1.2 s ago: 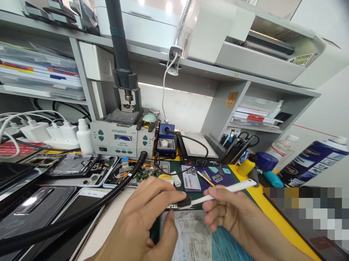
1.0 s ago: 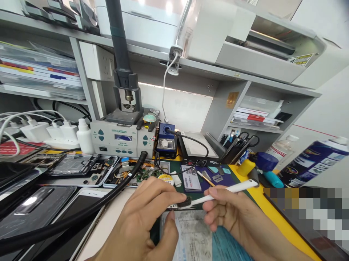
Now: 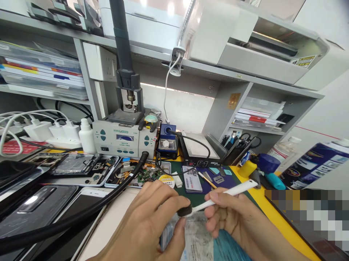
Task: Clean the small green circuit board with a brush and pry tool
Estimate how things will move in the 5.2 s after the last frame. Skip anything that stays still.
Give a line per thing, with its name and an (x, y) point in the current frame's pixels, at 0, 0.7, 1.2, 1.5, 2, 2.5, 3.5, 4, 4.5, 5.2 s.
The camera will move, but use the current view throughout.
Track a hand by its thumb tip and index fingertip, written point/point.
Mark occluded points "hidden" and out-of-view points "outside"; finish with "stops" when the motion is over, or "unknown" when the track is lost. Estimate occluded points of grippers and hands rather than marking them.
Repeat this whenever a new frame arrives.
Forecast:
left hand: (177, 217)/(190, 209) (172, 205)/(181, 205) (173, 206)/(182, 209) (172, 205)/(183, 211) (172, 206)/(183, 211) (173, 207)/(183, 212) (169, 211)/(190, 211) (171, 210)/(189, 209) (172, 211)/(191, 213) (172, 215)/(190, 216)

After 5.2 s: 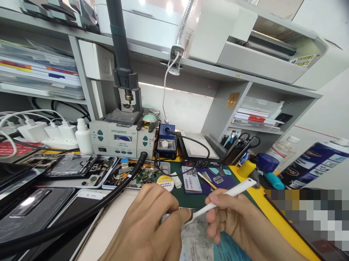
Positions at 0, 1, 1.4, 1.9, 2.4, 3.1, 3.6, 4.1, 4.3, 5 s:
left hand: (171, 217)/(190, 218) (169, 218)/(191, 213) (170, 216)/(188, 206) (171, 210)/(188, 213) (171, 212)/(187, 216) (168, 220)/(190, 216) (172, 211)/(189, 213) (171, 214)/(187, 216) (171, 213)/(187, 217) (168, 214)/(185, 205)

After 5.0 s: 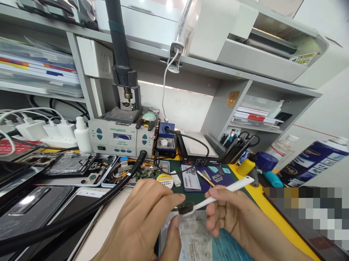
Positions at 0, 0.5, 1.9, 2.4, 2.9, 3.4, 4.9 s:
white toothbrush with dark bristles: (216, 196) (221, 194) (242, 191) (245, 190) (252, 179) (264, 184) (175, 157)
small green circuit board: (184, 206) (184, 212) (196, 206) (200, 205) hidden hidden (189, 212)
gold-handled pry tool: (206, 178) (206, 178) hidden hidden hidden hidden (235, 175)
left hand: (167, 212)/(185, 203) (163, 211)/(178, 199) (169, 194)/(168, 207) unknown
right hand: (207, 190)/(208, 200) (212, 189)/(209, 191) (229, 183)/(226, 188) (231, 184)/(230, 188) (236, 175)/(237, 182) (244, 191)/(238, 206) (239, 168)/(229, 173)

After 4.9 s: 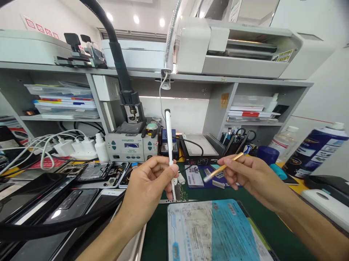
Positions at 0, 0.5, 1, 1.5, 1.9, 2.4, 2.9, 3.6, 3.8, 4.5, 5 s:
white toothbrush with dark bristles: (171, 156) (172, 158) (178, 167) (184, 169) (184, 170) (184, 170) (184, 170) (183, 170) (182, 170) (184, 174) (185, 175)
small green circuit board: (183, 194) (184, 197) (192, 207) (197, 212) (197, 212) (198, 212) (198, 212) (198, 211) (198, 211) (195, 222) (195, 222)
gold-handled pry tool: (224, 167) (221, 189) (258, 205) (251, 208) (249, 207) (249, 208) (249, 209) (249, 209) (249, 210) (251, 218) (250, 222)
left hand: (180, 165)/(177, 170) (181, 166)/(178, 171) (188, 173)/(185, 181) (194, 180)/(192, 186) (193, 181)/(191, 186) (194, 181)/(192, 186) (194, 181)/(192, 186) (194, 180)/(191, 187) (194, 179)/(191, 185) (193, 180)/(196, 193) (194, 181)/(196, 193)
right hand: (224, 160)/(219, 166) (207, 192)/(215, 207) (217, 198)/(217, 211) (212, 203)/(213, 214) (212, 202)/(212, 212) (211, 202)/(211, 213) (211, 202)/(210, 212) (210, 203)/(209, 212) (209, 203)/(208, 211) (213, 207)/(213, 222) (210, 212)/(209, 223)

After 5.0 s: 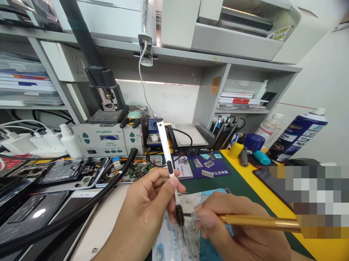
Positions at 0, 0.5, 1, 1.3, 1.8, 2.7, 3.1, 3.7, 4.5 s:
white toothbrush with dark bristles: (171, 170) (171, 169) (171, 169) (171, 170) (170, 169) (168, 165) stops
small green circuit board: (182, 224) (182, 224) (182, 224) (182, 225) (181, 223) (186, 215) stops
gold-handled pry tool: (244, 220) (244, 222) (244, 222) (244, 222) (244, 221) (247, 211) (247, 211) (247, 211) (248, 217)
left hand: (181, 175)/(184, 189) (181, 176)/(184, 186) (181, 177)/(184, 189) (181, 176)/(183, 189) (181, 173)/(183, 186) (180, 173)/(178, 182) (179, 174)/(177, 183) (177, 173)/(176, 181) (176, 173)/(175, 180)
right hand: (199, 212)/(198, 224) (199, 211)/(198, 227) (200, 212)/(199, 227) (199, 211)/(198, 225) (201, 211)/(200, 224) (203, 205)/(202, 216) (202, 203)/(201, 217) (203, 202)/(203, 215) (202, 203)/(205, 222)

